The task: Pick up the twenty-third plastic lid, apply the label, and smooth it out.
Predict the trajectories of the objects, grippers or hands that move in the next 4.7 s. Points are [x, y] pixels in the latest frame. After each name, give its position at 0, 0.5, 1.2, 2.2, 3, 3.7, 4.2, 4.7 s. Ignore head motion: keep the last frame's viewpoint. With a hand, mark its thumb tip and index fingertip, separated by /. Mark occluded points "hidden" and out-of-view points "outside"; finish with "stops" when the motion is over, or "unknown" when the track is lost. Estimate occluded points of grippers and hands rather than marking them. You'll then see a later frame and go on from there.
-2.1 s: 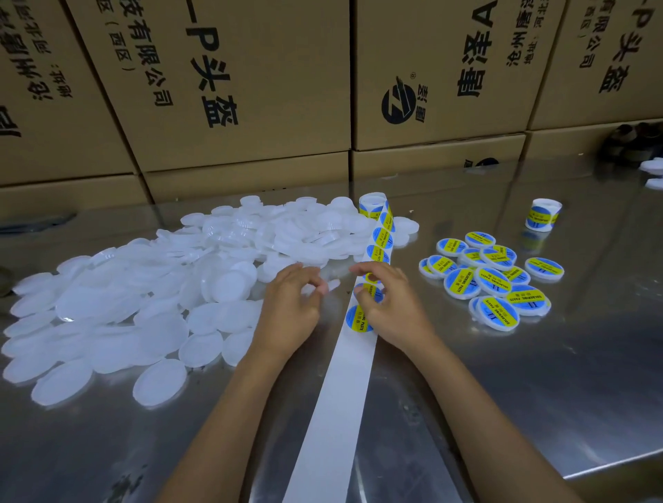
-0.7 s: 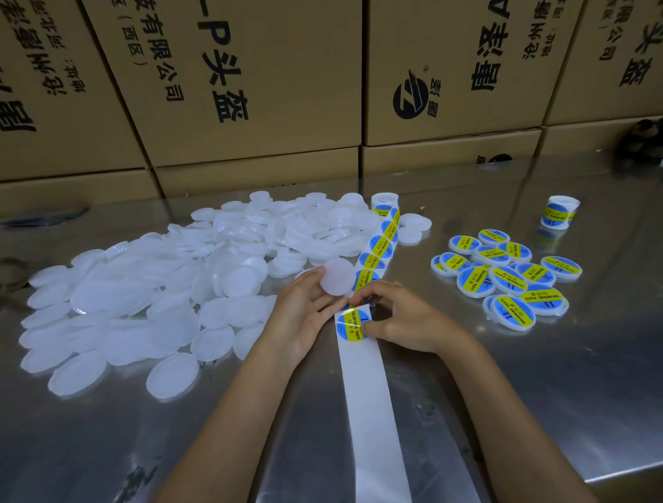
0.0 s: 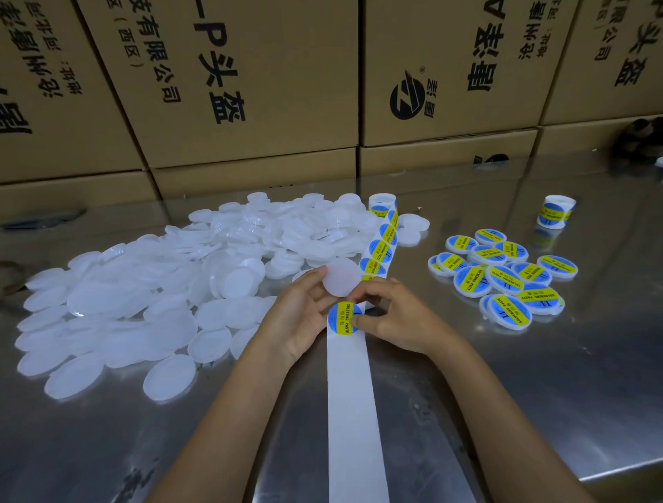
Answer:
white plastic lid: [341, 277] [336, 277] [359, 277] [358, 272] [355, 274] [351, 277] [345, 283] [357, 285]
roll and strip of blue-yellow labels: [347, 319] [357, 316] [366, 318] stops
left hand: [327, 273]/[341, 272] [325, 270]/[339, 270] [343, 271]/[360, 270] [342, 269]/[360, 268] [339, 267]/[357, 266] [339, 271]/[340, 269] [341, 262]/[340, 280] [367, 298]/[359, 262]
right hand: [349, 318]/[347, 309] [365, 280]/[366, 271] [355, 280]/[364, 269] [343, 275]/[368, 255] [353, 268]/[358, 277] [364, 267]/[364, 283] [354, 277]/[352, 284] [374, 269]/[366, 276]

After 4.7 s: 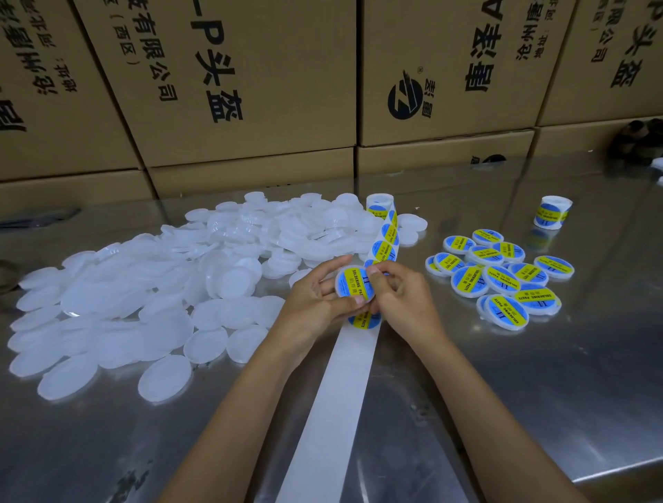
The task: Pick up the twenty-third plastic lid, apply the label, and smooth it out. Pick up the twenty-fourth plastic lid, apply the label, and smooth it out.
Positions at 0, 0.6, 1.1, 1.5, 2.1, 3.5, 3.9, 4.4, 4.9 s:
white plastic lid: [354, 285] [349, 285] [360, 286] [340, 276] [346, 271] hidden [519, 302] stops
white plastic lid: [300, 278] hidden hidden hidden hidden [317, 288] [346, 272] [333, 273] [332, 273]
left hand: [364, 298]/[356, 262] [339, 265]/[350, 266] [366, 292]/[358, 265] [332, 263]/[336, 256] [334, 268]/[332, 256] [302, 296]/[310, 297] [325, 267]/[335, 265] [320, 265]/[328, 263] [318, 268]/[327, 266]
right hand: [371, 269]/[363, 276] [340, 279]/[357, 290] [372, 259]/[371, 288] [346, 270]/[359, 291] [349, 268]/[356, 283] [423, 263]/[413, 260] [349, 276]/[356, 266] [365, 299]/[367, 284] [354, 317]/[355, 305]

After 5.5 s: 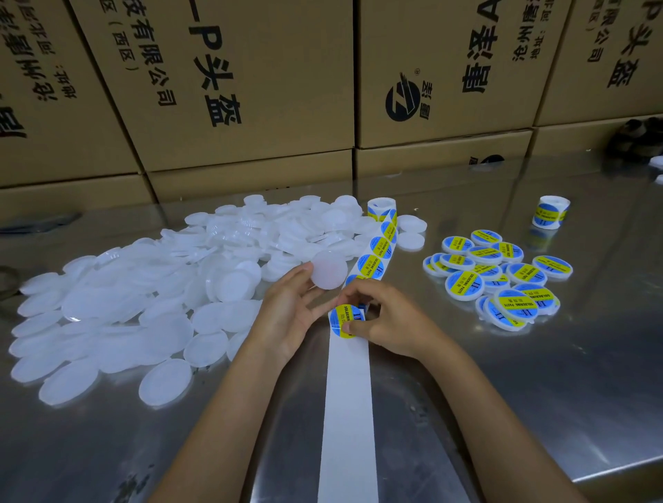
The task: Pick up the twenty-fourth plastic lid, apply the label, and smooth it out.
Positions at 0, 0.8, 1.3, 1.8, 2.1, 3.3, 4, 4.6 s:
white plastic lid: [327, 270] [347, 275] [358, 278] [358, 279] [356, 274] [349, 262] [339, 282] [337, 285]
left hand: [313, 267]/[326, 264] [333, 273]/[350, 270] [338, 274]/[356, 270] [339, 275]/[357, 272] [338, 270]/[359, 269] [332, 266]/[346, 257] [339, 261]/[339, 286] [320, 251]/[340, 302]
right hand: [344, 325]/[341, 308] [352, 280]/[366, 266] [352, 278]/[367, 266] [350, 278]/[366, 266] [335, 276]/[364, 265] [350, 269]/[371, 295] [351, 276]/[359, 297] [332, 275]/[348, 310]

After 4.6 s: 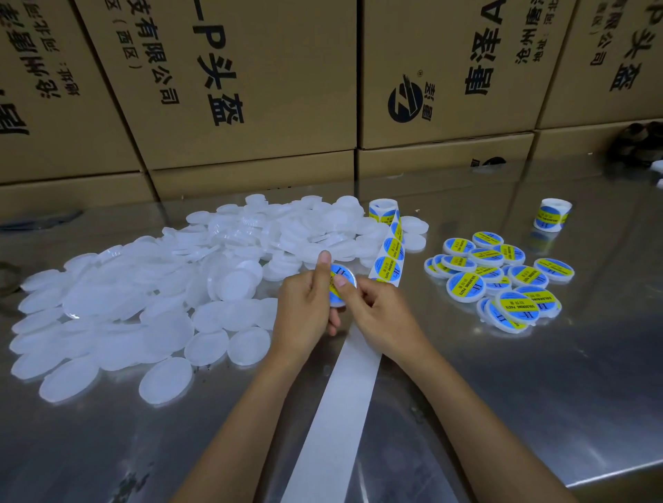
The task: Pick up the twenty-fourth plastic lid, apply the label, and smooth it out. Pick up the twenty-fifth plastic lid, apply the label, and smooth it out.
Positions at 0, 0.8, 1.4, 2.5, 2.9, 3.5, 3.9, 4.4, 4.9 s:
white plastic lid: [339, 285] [346, 285] [345, 279] [476, 269] stops
white plastic lid: hidden hidden hidden hidden hidden [249, 267] [348, 276] [337, 272] [323, 271]
roll and strip of blue-yellow labels: [363, 334] [363, 334] [363, 334] [363, 334] [363, 334] [363, 334] [363, 334] [363, 334] [355, 317]
left hand: [322, 251]/[341, 302] [337, 265]/[353, 288] [329, 262]/[337, 302] [287, 287]/[287, 266] [251, 299]/[243, 270] [256, 266]/[261, 253] [333, 278]/[333, 261] [328, 268]/[336, 263] [311, 268]/[318, 265]
right hand: [334, 275]/[350, 310] [352, 271]/[367, 302] [348, 272]/[368, 306] [435, 266]/[414, 257] [411, 265]/[394, 265] [388, 267]/[376, 275] [359, 271]/[351, 285] [377, 276]/[378, 271] [351, 317]/[350, 294]

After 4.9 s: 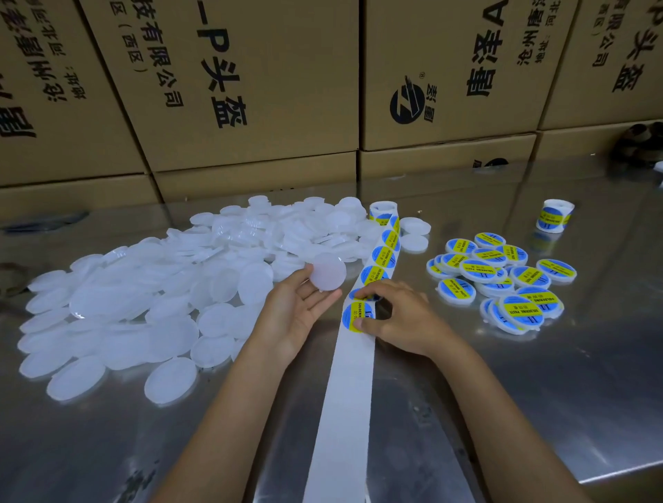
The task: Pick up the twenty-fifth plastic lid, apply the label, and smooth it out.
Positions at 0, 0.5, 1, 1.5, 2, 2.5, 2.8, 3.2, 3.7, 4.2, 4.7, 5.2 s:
white plastic lid: [326, 272] [334, 274] [341, 276] [360, 279] [363, 279] [358, 275] [359, 267] [361, 268] [345, 279] [357, 290] [342, 280] [344, 284]
roll and strip of blue-yellow labels: [358, 316] [347, 320] [356, 316] [374, 320] stops
left hand: [314, 269]/[321, 266] [321, 274]/[334, 270] [327, 275]/[343, 276] [341, 278]/[358, 273] [344, 278]/[361, 272] [341, 276]/[358, 269] [341, 272]/[361, 263] [345, 270]/[360, 263] [338, 270]/[335, 260] [366, 287]/[359, 266] [336, 265]/[338, 257] [339, 268]/[339, 264]
right hand: [354, 317]/[353, 294] [343, 324]/[342, 305] [350, 293]/[354, 281] [356, 285]/[365, 272] [356, 283]/[367, 272] [352, 278]/[372, 252] [343, 276]/[375, 290] [374, 264]/[386, 293] [340, 278]/[370, 302] [368, 265]/[365, 289] [346, 276]/[370, 306] [359, 270]/[346, 294]

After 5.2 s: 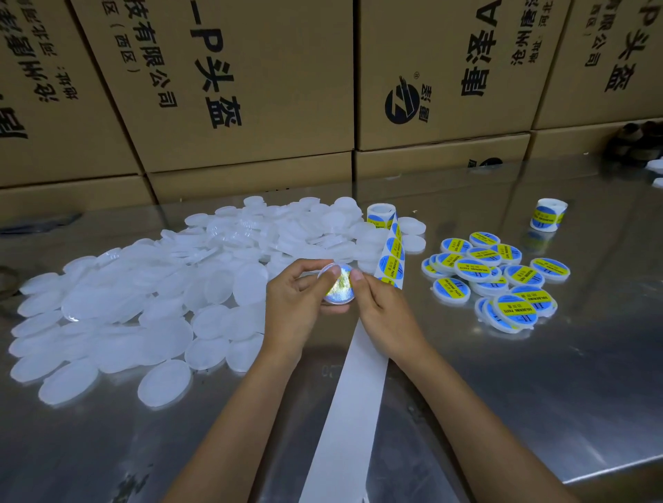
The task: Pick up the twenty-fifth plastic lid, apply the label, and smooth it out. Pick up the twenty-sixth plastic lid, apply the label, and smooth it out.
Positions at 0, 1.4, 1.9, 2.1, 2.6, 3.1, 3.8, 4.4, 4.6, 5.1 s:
white plastic lid: [339, 284] [343, 275] [455, 259] [471, 268] [487, 285] stops
white plastic lid: [251, 285] [251, 285] [251, 285] [251, 285] [253, 279] [255, 282] [287, 275] [316, 278] [316, 280] [320, 282]
roll and strip of blue-yellow labels: [368, 334] [368, 334] [368, 334] [368, 334] [368, 334] [368, 334] [355, 317] [341, 325] stops
left hand: [334, 268]/[333, 265] [342, 278]/[339, 252] [325, 264]/[332, 257] [324, 274]/[335, 265] [267, 288]/[247, 266] [268, 292]/[248, 280] [306, 280]/[282, 258] [317, 274]/[316, 266] [317, 276]/[319, 269] [318, 278]/[328, 268]
right hand: [354, 270]/[341, 294] [352, 270]/[359, 307] [446, 263]/[429, 272] [448, 272]/[440, 269] [416, 263]/[402, 262] [381, 280]/[377, 287] [351, 314]/[354, 286] [335, 327]/[341, 309] [335, 323]/[340, 304] [343, 306]/[344, 299]

